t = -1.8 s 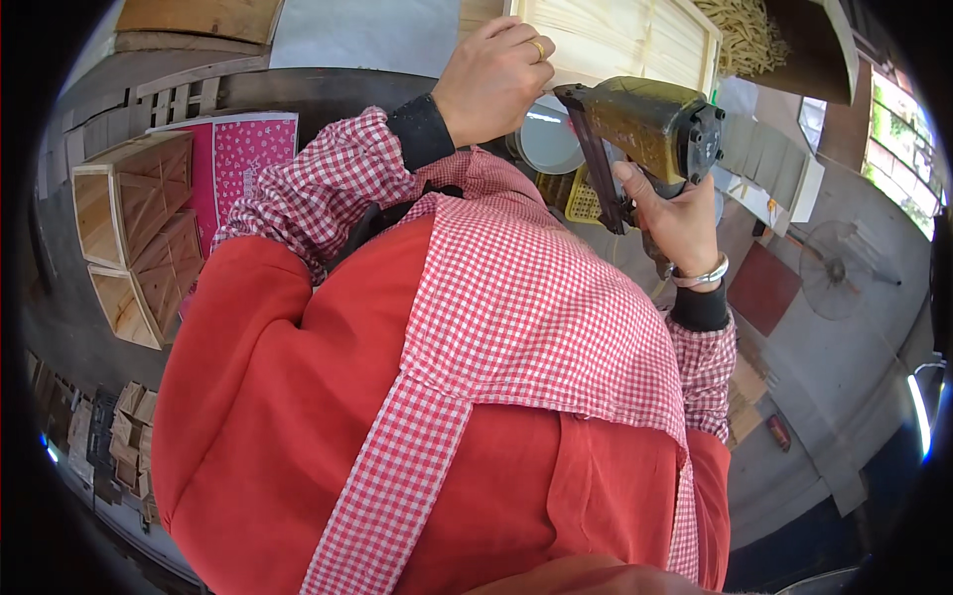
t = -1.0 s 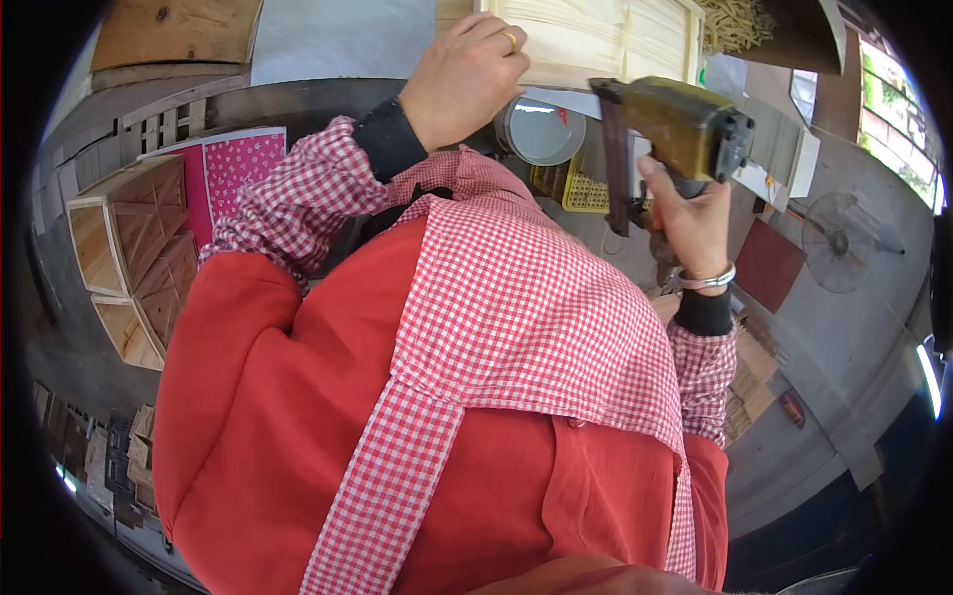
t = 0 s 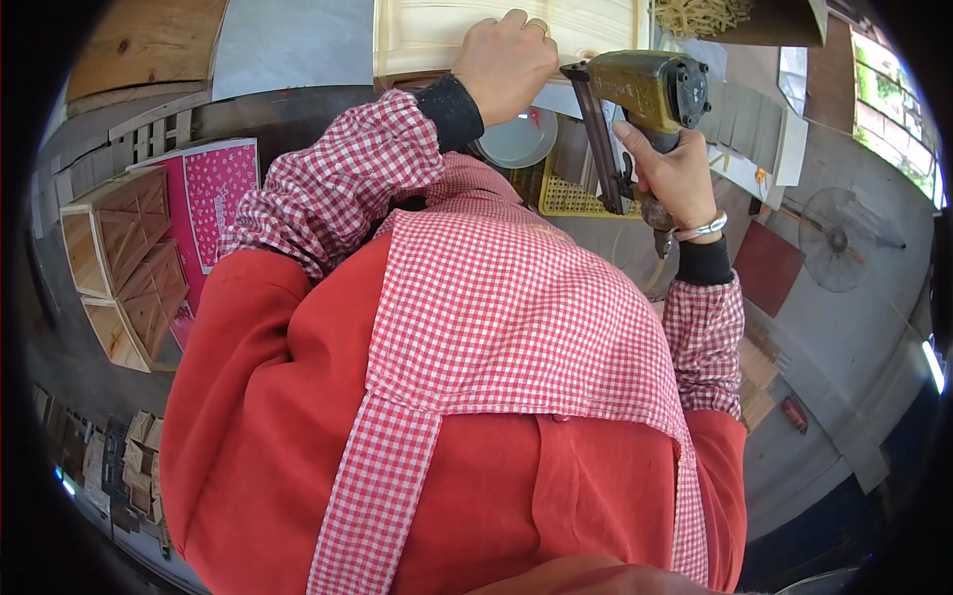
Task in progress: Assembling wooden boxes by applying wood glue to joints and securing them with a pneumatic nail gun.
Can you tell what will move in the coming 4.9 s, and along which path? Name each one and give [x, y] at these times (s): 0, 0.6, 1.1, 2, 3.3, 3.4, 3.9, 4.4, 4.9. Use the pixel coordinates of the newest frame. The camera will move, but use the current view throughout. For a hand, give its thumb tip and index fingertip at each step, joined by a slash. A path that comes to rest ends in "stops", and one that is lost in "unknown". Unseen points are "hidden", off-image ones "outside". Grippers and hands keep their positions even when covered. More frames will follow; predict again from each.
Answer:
pneumatic nail gun: [640, 98] [643, 108] [670, 146] [627, 202] hidden hidden hidden hidden hidden
wooden box with cross-braced sides: [509, 33] [512, 36] [520, 31] [560, 14] [509, 5] [504, 9] [466, 5] [455, 0] [456, 8]
pink rag: hidden hidden hidden [677, 111] [677, 111] [677, 111] [680, 104] [704, 104] [618, 42]
left hand: [520, 64]/[529, 53] [523, 64]/[534, 53] [529, 67]/[531, 54] [504, 80]/[526, 45] outside outside [279, 13]/[294, 1] [275, 7]/outside [292, 55]/[304, 41]
right hand: [618, 126]/[634, 155] [614, 134]/[624, 156] [644, 165]/[644, 186] [619, 209]/[631, 201] [626, 44]/[629, 47] [622, 56]/[625, 54] [679, 104]/[693, 95] [697, 106]/[714, 105] [629, 56]/[645, 43]

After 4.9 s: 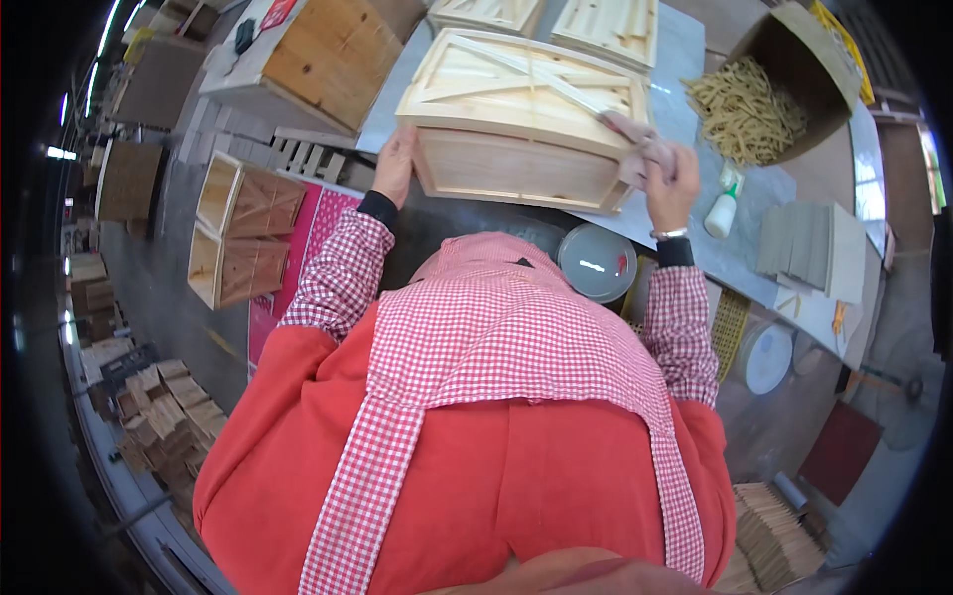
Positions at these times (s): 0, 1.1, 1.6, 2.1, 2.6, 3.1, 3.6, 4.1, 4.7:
wooden box with cross-braced sides: [524, 122] [482, 104] [529, 122] [520, 94] [538, 83] [540, 88] [568, 92] [567, 102] [559, 125]
pink rag: [643, 149] [743, 232] stops
left hand: [405, 127]/[419, 124] [527, 58]/[543, 43] [452, 32]/[433, 2] outside [480, 2]/[491, 5] [486, 3]/[495, 10] [504, 117]/[533, 117] [488, 148]/[503, 148] [416, 115]/[445, 112]
right hand: [650, 158]/[662, 144] [617, 144]/[618, 148] [672, 166]/[658, 157] [616, 111]/[616, 87] [665, 83]/[658, 81] [669, 87]/[658, 88] [736, 108]/[730, 125] [736, 83]/[738, 88] [648, 45]/[640, 36]

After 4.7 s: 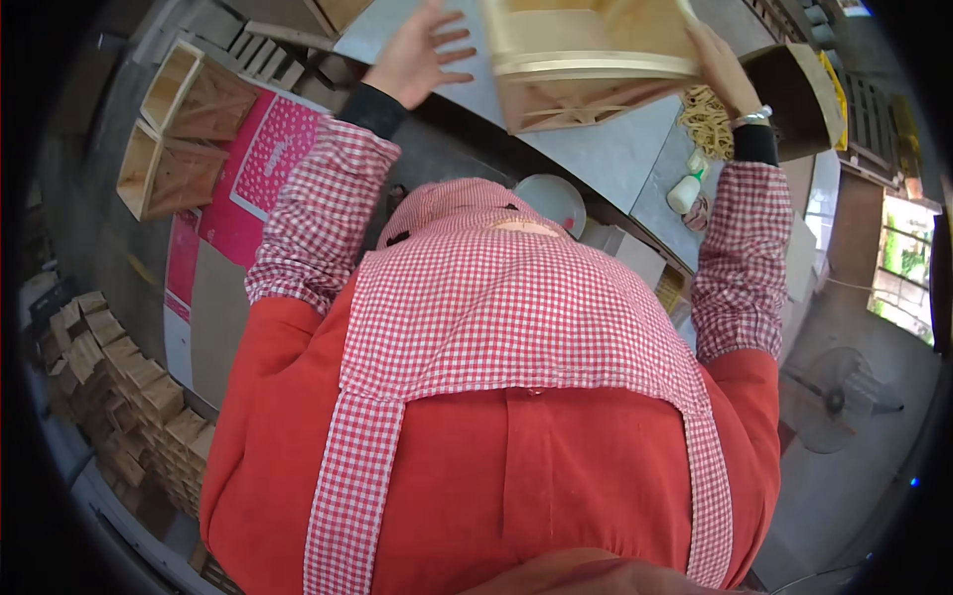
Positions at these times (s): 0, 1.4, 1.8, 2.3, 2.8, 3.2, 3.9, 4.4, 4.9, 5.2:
wooden box with cross-braced sides: [588, 59] [221, 298] [236, 234] [206, 209] [200, 186] stops
pair of framed wooden panels: outside outside outside outside outside [620, 12] [580, 29] [555, 46] [522, 122] [514, 121]
left hand: [442, 11]/[466, 20] [223, 319]/[221, 314] [230, 238]/[232, 236] [225, 182]/[216, 171] [526, 31]/[568, 20] [642, 47]/[663, 50] [540, 73]/[578, 71] [490, 27]/[497, 16] [451, 129]/[457, 125] [469, 150]/[474, 141]
right hand: [687, 25]/[676, 16] [294, 156]/[292, 138] [294, 151]/[299, 135] [472, 225]/[481, 233] [408, 271]/[413, 273] [396, 262]/[399, 265] [459, 263]/[460, 266] [548, 231]/[546, 232] [590, 108]/[605, 98] [581, 94]/[594, 91]

